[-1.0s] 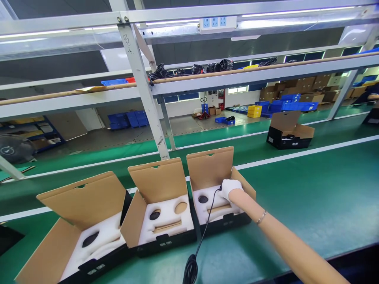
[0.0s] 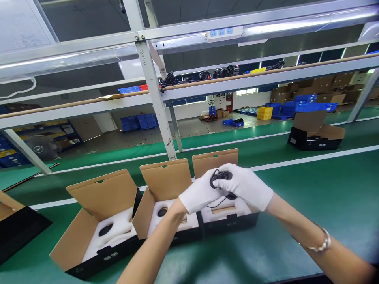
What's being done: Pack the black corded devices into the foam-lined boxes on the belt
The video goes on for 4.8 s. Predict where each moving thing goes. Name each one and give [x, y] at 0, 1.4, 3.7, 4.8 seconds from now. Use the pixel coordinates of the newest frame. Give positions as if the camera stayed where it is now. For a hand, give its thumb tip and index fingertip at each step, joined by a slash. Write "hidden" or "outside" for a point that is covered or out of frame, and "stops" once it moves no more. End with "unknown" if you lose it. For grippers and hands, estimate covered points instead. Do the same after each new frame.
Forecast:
black corded device: [224, 183] [218, 194] [260, 148] [260, 148]
left hand: [226, 189]/[227, 179] [218, 197]/[215, 192] unknown
right hand: [216, 181]/[215, 173] [218, 188]/[220, 188] unknown

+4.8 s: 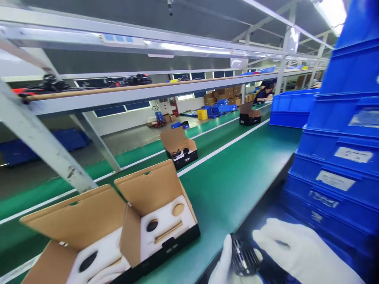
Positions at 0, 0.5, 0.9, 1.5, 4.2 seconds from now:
black corded device: hidden [187, 249] [182, 259] [210, 254] [147, 216]

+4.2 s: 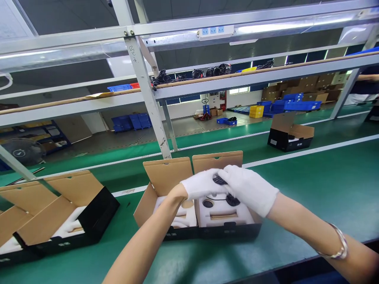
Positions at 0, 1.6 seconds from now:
black corded device: [228, 192] [214, 193]
left hand: [227, 192]/[223, 185] [208, 208]/[210, 198]
right hand: [228, 181]/[225, 180] [215, 193]/[216, 190]

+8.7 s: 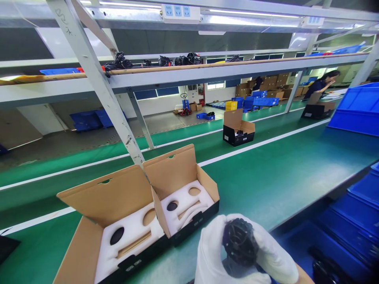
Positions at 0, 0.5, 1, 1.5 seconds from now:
black corded device: [240, 243] [216, 221] [189, 185] [135, 244]
left hand: [256, 257]/[220, 220] [197, 223]/[208, 222] unknown
right hand: [254, 235]/[227, 223] [210, 231]/[204, 221] [188, 187]/[190, 183] [158, 222]/[154, 190]

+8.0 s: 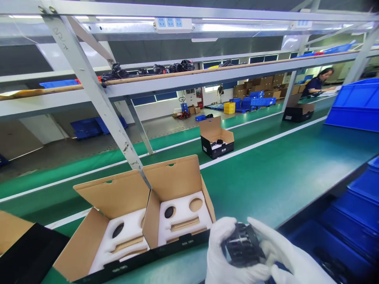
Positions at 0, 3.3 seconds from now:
black corded device: [243, 246] [170, 201]
left hand: [260, 277]/[228, 229] [166, 212]/[168, 216]
right hand: [261, 265]/[246, 220] [176, 202]/[155, 195]

